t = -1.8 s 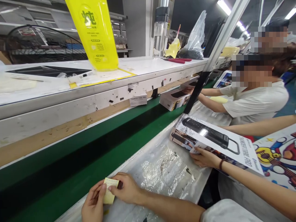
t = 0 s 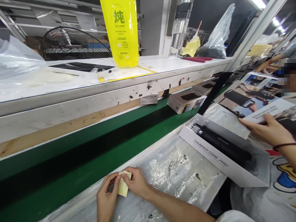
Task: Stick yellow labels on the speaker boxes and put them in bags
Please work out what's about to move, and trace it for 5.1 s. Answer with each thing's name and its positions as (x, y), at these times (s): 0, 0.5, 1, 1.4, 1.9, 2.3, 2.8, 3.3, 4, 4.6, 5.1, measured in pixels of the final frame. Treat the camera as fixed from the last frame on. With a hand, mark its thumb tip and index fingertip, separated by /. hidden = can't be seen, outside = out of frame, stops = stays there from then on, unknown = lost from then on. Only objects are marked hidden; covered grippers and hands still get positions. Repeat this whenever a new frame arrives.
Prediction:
yellow label sheet: (123, 184) (122, 184) (122, 184) (122, 185) (122, 188) (118, 184) (117, 183) (112, 180) (84, 190) hidden hidden
white speaker box: (186, 101) (186, 101) (186, 101) (186, 101) (186, 101) (186, 101) (181, 103) (177, 104) (113, 145) (107, 190) outside
left hand: (119, 178)/(119, 175) (117, 178)/(115, 177) (110, 182)/(110, 187) (108, 184)/(109, 191) (119, 178)/(116, 176) (112, 176)/(113, 176) (110, 175)/(111, 176) (106, 171)/(107, 173) (79, 184)/(82, 186) unknown
right hand: (123, 174)/(120, 177) (122, 175)/(120, 178) (123, 176)/(120, 178) (122, 176)/(119, 179) (120, 179)/(120, 182) (124, 158)/(124, 160) (157, 106)/(161, 102) (163, 110)/(167, 104) (121, 146)/(121, 131) unknown

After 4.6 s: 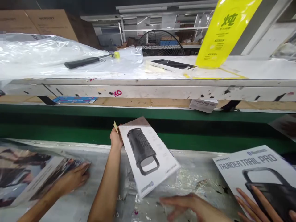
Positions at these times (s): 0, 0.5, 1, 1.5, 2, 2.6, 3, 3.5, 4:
yellow label sheet: hidden hidden (102, 158) (161, 138) (188, 120) (168, 114) (158, 118) (134, 111) (132, 111)
white speaker box: (154, 151) (141, 171) (163, 155) (167, 177) (167, 177) (167, 177) (167, 177) (166, 169) (164, 170)

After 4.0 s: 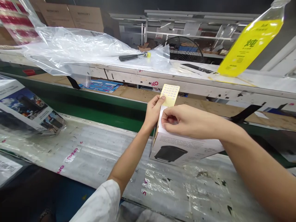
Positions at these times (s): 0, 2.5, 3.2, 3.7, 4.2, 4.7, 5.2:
yellow label sheet: (169, 96) (135, 171) (170, 141) (173, 139) (173, 145) (174, 143) (179, 142)
white speaker box: (184, 141) (92, 109) (95, 113) (95, 113) (95, 113) hidden hidden
left hand: (167, 95)/(165, 103) (134, 173)/(135, 170) (169, 141)/(167, 139) (171, 139)/(169, 138) (173, 143)/(174, 142) (175, 141)/(173, 141) (176, 141)/(173, 141)
right hand: (166, 125)/(174, 128) (104, 128)/(119, 106) (181, 141)/(172, 137) unknown

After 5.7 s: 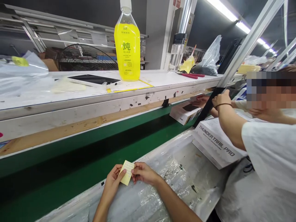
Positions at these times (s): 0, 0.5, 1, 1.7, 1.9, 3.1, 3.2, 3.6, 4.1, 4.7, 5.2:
yellow label sheet: (127, 173) (125, 174) (126, 175) (126, 177) (125, 176) (126, 175) (124, 173) (123, 171) (97, 179) (56, 171) (40, 204)
white speaker box: (186, 112) (186, 112) (186, 112) (186, 112) (186, 112) (178, 112) (175, 114) (155, 124) (118, 144) (104, 199) outside
left hand: (127, 169)/(126, 168) (128, 170)/(126, 169) (125, 167)/(126, 167) (124, 167)/(124, 167) (125, 166)/(125, 170) (124, 163)/(125, 165) (123, 162)/(124, 165) (120, 160)/(121, 162) (90, 171)/(92, 175) (54, 170)/(53, 171) (26, 194)/(30, 198)
right hand: (129, 170)/(129, 171) (130, 172)/(132, 172) (129, 173)/(133, 173) (129, 173)/(133, 173) (129, 173)/(133, 173) (167, 118)/(173, 111) unknown

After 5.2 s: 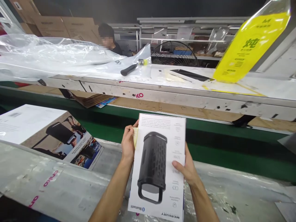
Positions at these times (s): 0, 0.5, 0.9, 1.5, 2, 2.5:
yellow label sheet: (135, 137) (137, 157) (184, 125) (181, 111) (181, 104) (167, 103)
white speaker box: (158, 165) (174, 174) (200, 188) (201, 196) stops
left hand: (133, 128)/(132, 131) (135, 138)/(134, 140) (185, 112)/(170, 114) (191, 108)/(188, 107) (194, 106)/(190, 110) (176, 105)/(176, 107)

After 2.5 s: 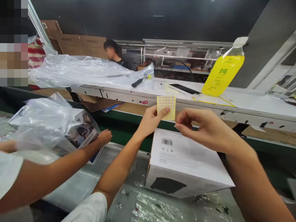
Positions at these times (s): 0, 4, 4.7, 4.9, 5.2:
yellow label sheet: (166, 108) (149, 190) (159, 157) stops
left hand: (171, 109)/(172, 111) (155, 180)/(152, 182) (161, 153)/(159, 154) stops
right hand: (177, 127)/(178, 129) (159, 150)/(158, 151) (171, 161)/(169, 159) stops

